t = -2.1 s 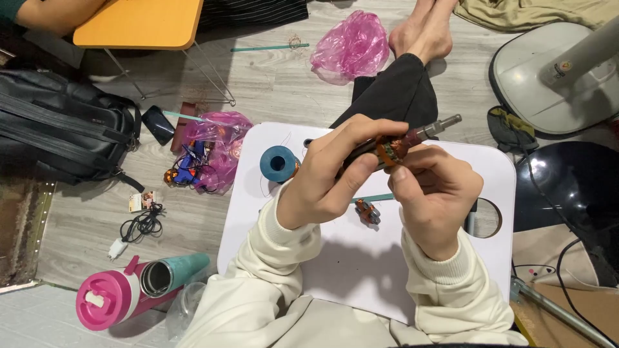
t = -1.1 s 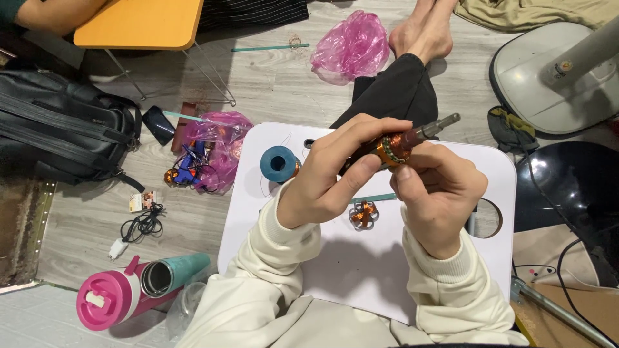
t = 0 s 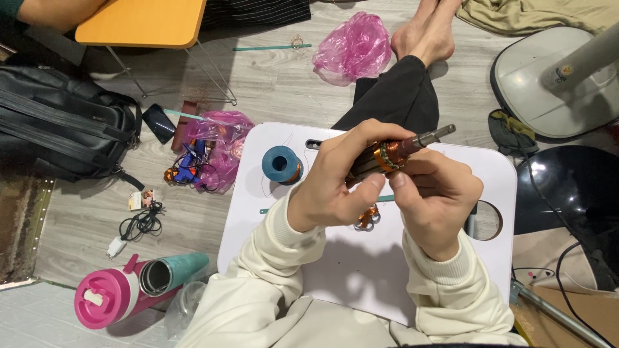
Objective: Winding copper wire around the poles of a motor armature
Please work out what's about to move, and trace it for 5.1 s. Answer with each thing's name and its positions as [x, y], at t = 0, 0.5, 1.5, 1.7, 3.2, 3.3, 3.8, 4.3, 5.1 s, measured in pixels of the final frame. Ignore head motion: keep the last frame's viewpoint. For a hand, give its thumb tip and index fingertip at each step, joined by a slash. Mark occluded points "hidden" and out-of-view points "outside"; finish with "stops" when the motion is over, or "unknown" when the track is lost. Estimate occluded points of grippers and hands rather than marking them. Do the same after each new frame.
motor armature with copper windings: [389, 156] [390, 156] [400, 145] [404, 138] [405, 142] [403, 140] [408, 136] [402, 142] [397, 149]
copper wire bundle with metal rings: [367, 217] [367, 217] [367, 217] [367, 217] [375, 221] [376, 219] [372, 219] [372, 215] [391, 229]
left hand: [377, 186]/[404, 139] [385, 185]/[407, 139] [407, 165]/[408, 121] [408, 159]/[413, 113] [391, 153]/[416, 118] [392, 150]/[418, 114] [396, 152]/[412, 106] [388, 153]/[408, 119] [404, 175]/[409, 125]
right hand: [395, 179]/[398, 175] [397, 179]/[399, 174] [402, 159]/[405, 166] [405, 156]/[407, 166] [412, 154]/[406, 161] [411, 152]/[407, 160] [413, 153]/[409, 161] [408, 156]/[407, 165] [409, 160]/[407, 167]

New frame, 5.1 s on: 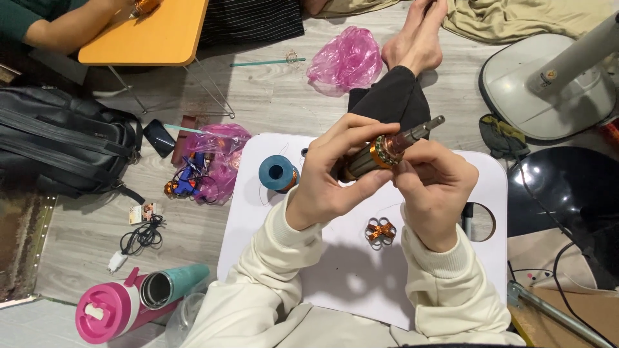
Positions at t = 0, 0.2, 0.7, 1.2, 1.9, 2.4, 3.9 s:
motor armature with copper windings: [383, 152] [388, 148] [376, 157] [379, 157] [379, 161] [378, 167] [374, 156]
copper wire bundle with metal rings: [380, 232] [380, 232] [380, 232] [380, 232] [380, 232] [379, 223] [373, 218]
left hand: [389, 176]/[391, 128] [384, 166]/[391, 122] [375, 173]/[393, 134] [382, 179]/[400, 136] [371, 186]/[386, 136] [366, 181]/[389, 144] [368, 174]/[383, 137]
right hand: [396, 162]/[395, 169] [398, 161]/[398, 170] [388, 172]/[390, 177] [390, 170]/[389, 175] [390, 174]/[393, 179] [390, 171]/[390, 175] [385, 180]/[389, 178]

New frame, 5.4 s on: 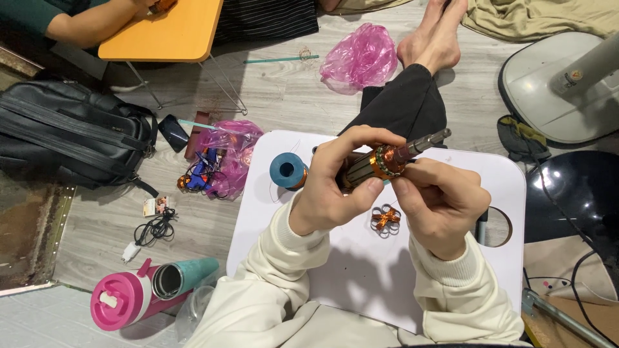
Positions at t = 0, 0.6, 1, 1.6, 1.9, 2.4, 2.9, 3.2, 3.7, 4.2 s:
left hand: [379, 182]/[397, 142] [380, 183]/[397, 145] [385, 188]/[400, 149] [379, 185]/[398, 149] [379, 180]/[402, 147] [370, 159]/[408, 123] [375, 184]/[401, 144] [374, 184]/[399, 147] [372, 185]/[400, 149] [374, 188]/[402, 154]
right hand: [397, 179]/[400, 188] [391, 184]/[395, 190] [392, 187]/[396, 190] [398, 184]/[398, 189] [395, 181]/[399, 188] [395, 176]/[396, 183] [389, 184]/[395, 192] [390, 185]/[395, 195] [391, 187]/[397, 198] [389, 188]/[397, 201]

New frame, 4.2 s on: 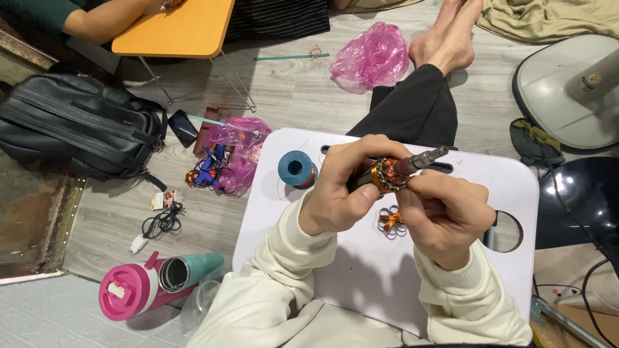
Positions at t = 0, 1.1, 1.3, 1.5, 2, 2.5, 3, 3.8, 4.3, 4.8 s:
left hand: [381, 190]/[411, 156] [390, 197]/[410, 157] [393, 196]/[418, 154] [379, 182]/[411, 151] [381, 191]/[412, 156] [385, 194]/[412, 155] [392, 194]/[411, 153] [381, 194]/[412, 158] [380, 192]/[413, 158] [393, 198]/[413, 163]

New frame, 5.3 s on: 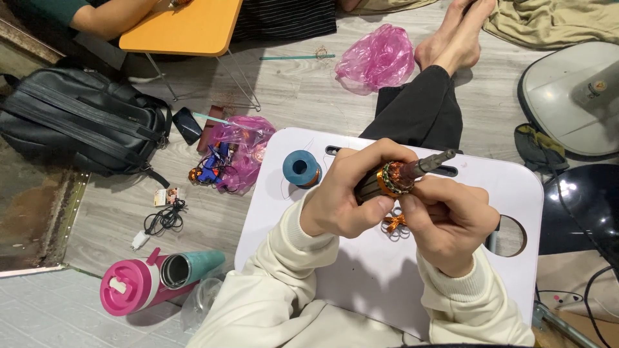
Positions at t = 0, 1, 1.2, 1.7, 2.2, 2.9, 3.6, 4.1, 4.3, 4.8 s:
motor armature with copper windings: [392, 179] [390, 176] [394, 173] [409, 161] [407, 159] [402, 166] [400, 167] [402, 166] [407, 161] [410, 159]
left hand: [392, 199]/[421, 163] [392, 203]/[408, 161] [394, 196]/[412, 160] [399, 170]/[422, 131] [394, 171]/[418, 136] [388, 161]/[419, 144] [397, 192]/[418, 144] [396, 188]/[413, 148] [404, 186]/[420, 140] [399, 165]/[419, 136]
right hand: [404, 197]/[409, 205] [399, 195]/[404, 203] [404, 192]/[408, 203] [412, 185]/[414, 193] [412, 187]/[409, 192] [408, 186]/[405, 195] [408, 185]/[406, 197] [410, 181]/[406, 196] [412, 185]/[415, 187] [413, 187]/[414, 188]

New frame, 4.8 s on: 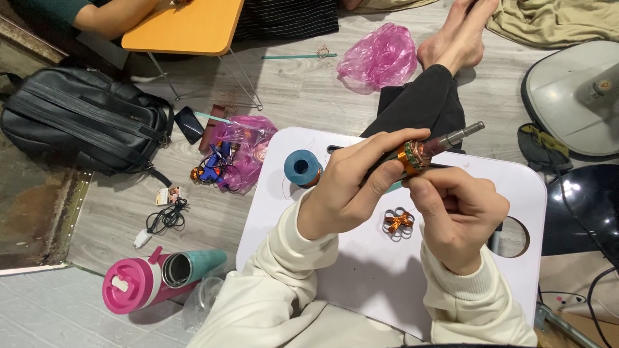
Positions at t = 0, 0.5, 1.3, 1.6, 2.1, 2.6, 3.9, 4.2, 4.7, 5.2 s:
motor armature with copper windings: [412, 158] [407, 160] [402, 165] [402, 165] [401, 170] [399, 169] [405, 175] [408, 172] [409, 167] [404, 171]
left hand: [401, 164]/[422, 135] [393, 164]/[419, 140] [392, 183]/[414, 150] [385, 178]/[415, 150] [390, 198]/[414, 152] [395, 201]/[411, 157] [394, 200]/[417, 154] [394, 198]/[415, 154] [396, 187]/[423, 147] [387, 189]/[415, 151]
right hand: [415, 186]/[417, 187] [411, 189]/[412, 186] [407, 192]/[408, 188] [408, 193]/[411, 191] [411, 197]/[412, 194] [410, 201]/[410, 201] [413, 202]/[414, 195] [418, 198]/[419, 191] [416, 189]/[416, 180] [414, 193]/[418, 185]

